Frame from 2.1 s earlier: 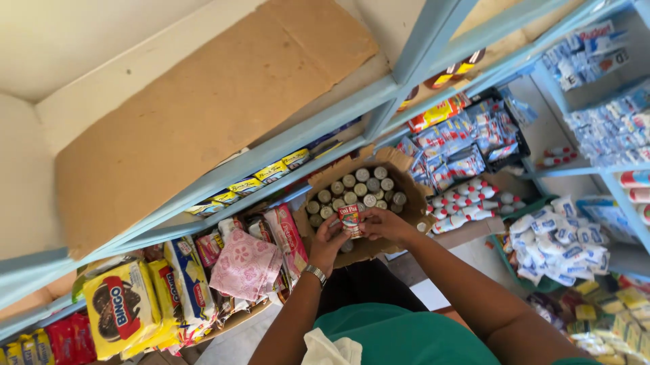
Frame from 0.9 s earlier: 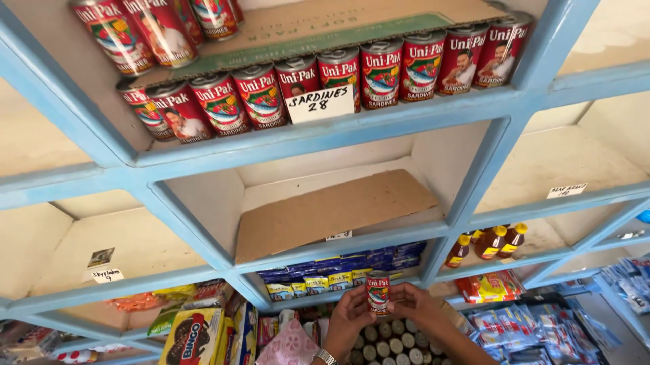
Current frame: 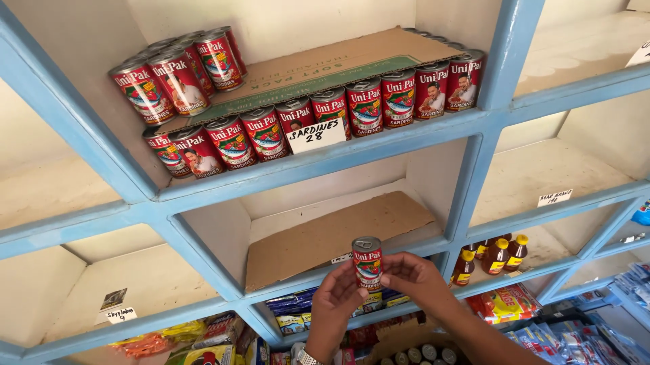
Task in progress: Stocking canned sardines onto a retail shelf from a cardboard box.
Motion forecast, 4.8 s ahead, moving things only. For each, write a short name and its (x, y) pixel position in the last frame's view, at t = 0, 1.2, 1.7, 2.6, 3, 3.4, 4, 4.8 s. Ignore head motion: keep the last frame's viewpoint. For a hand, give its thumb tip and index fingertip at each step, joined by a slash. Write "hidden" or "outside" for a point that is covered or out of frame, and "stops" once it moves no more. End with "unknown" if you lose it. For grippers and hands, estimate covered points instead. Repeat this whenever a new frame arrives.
red Uni-Pak sardine can: (367, 264) (290, 150) (236, 78) (218, 75) (220, 70) (222, 64) (220, 68) (216, 62)
left hand: (364, 292)/(353, 261) (290, 195)/(266, 154) (233, 121)/(209, 80) (217, 122)/(207, 99) (226, 109)/(219, 98) (240, 102)/(230, 96) stops
right hand: (385, 279)/(378, 263) (317, 173)/(310, 151) (256, 97)/(253, 78) (250, 90)/(244, 82) (253, 88)/(237, 78) (261, 81)/(238, 70) (253, 94)/(236, 81) (249, 94)/(230, 78)

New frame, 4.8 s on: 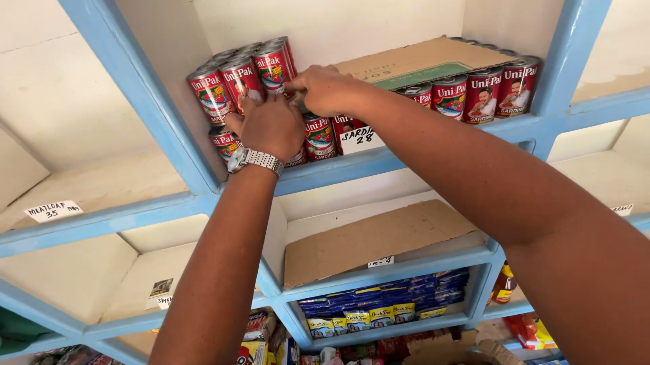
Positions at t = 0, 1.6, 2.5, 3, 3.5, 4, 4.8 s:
left hand: (295, 104)/(285, 104) (345, 230)/(341, 193) (387, 309)/(378, 281) (406, 341)/(385, 306) outside/(396, 334) outside/(413, 355) outside/(406, 362)
right hand: (302, 99)/(285, 85) (370, 175)/(370, 161) (443, 304)/(434, 289) (465, 293)/(456, 279) (458, 297)/(449, 283) (453, 304)/(443, 290) (451, 330)/(444, 321)

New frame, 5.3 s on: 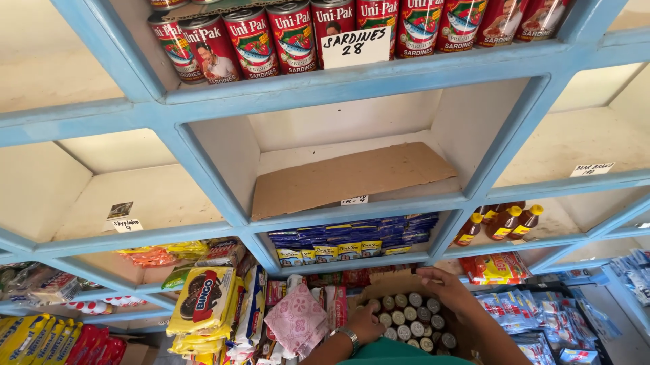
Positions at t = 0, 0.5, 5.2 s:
left hand: (385, 327)/(375, 305) (384, 302)/(366, 265) (367, 300)/(368, 286)

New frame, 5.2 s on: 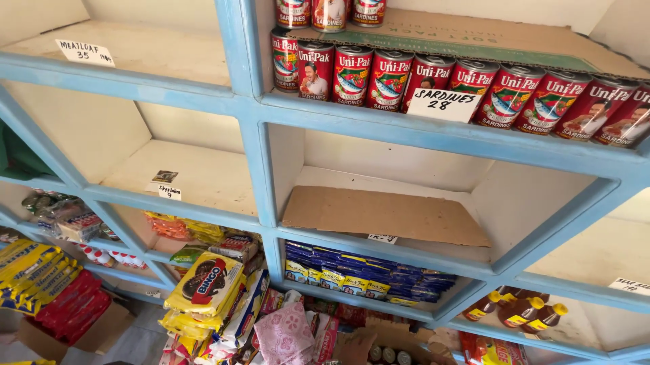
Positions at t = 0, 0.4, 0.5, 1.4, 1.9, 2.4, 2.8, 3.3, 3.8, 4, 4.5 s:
left hand: (373, 342)/(378, 328) (378, 308)/(377, 267) (379, 278)/(372, 240) (390, 96)/(399, 53) (385, 96)/(394, 59) (383, 88)/(394, 45) (415, 78)/(430, 54) (428, 70)/(434, 66) (421, 69)/(432, 59) (420, 78)/(443, 49) (408, 183)/(440, 166)

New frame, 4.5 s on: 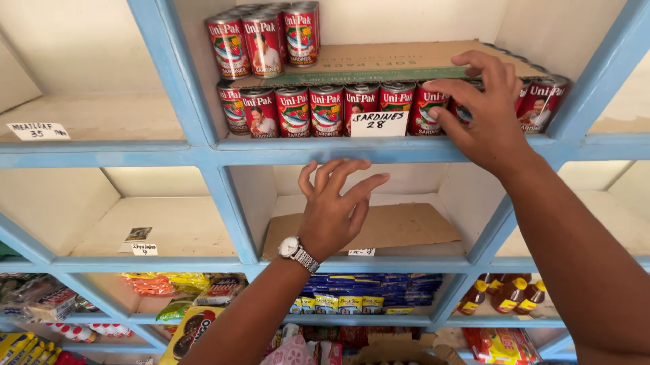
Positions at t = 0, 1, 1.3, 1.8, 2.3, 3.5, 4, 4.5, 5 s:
left hand: (363, 197)/(385, 177) (372, 300)/(387, 285) (380, 322)/(393, 308) (390, 341)/(400, 333) (392, 357)/(398, 348) outside (395, 364)/(390, 353) outside/(391, 353) (399, 359)/(392, 352)
right hand: (432, 117)/(429, 93) (443, 278)/(441, 269) (436, 312)/(433, 303) (454, 340)/(452, 331) (456, 355)/(453, 346) (420, 364)/(424, 360) (413, 359)/(414, 356) (404, 364)/(405, 351) (408, 363)/(407, 358)

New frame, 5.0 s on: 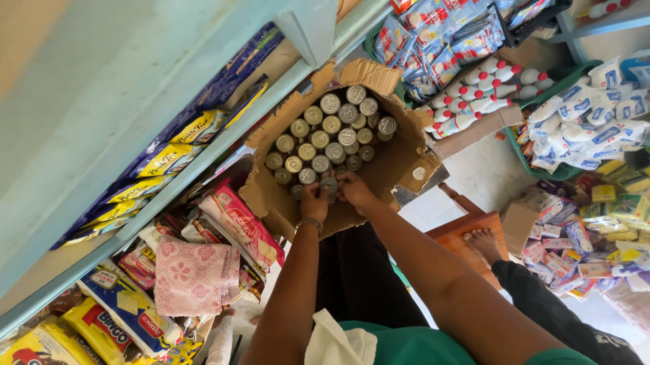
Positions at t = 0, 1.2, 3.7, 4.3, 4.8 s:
red Uni-Pak sardine can: (329, 188) (329, 201) (230, 222) outside hidden
left hand: (327, 187)/(317, 183) (293, 225)/(299, 211) outside unknown
right hand: (339, 184)/(335, 178) (330, 226)/(328, 216) outside unknown

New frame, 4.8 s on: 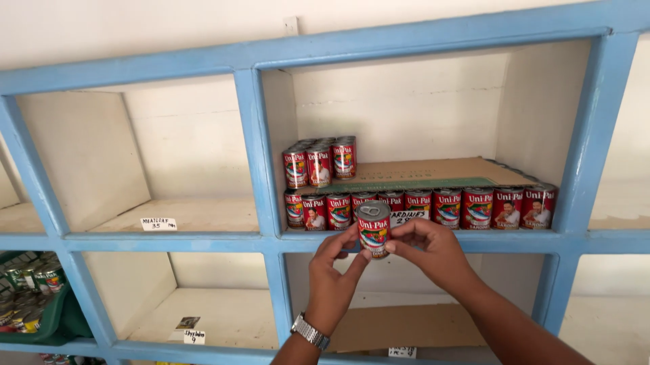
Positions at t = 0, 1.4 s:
red Uni-Pak sardine can: (374, 228) (348, 170)
left hand: (369, 253)/(357, 224) (340, 193)/(337, 182)
right hand: (392, 247)/(393, 237) (368, 183)/(363, 178)

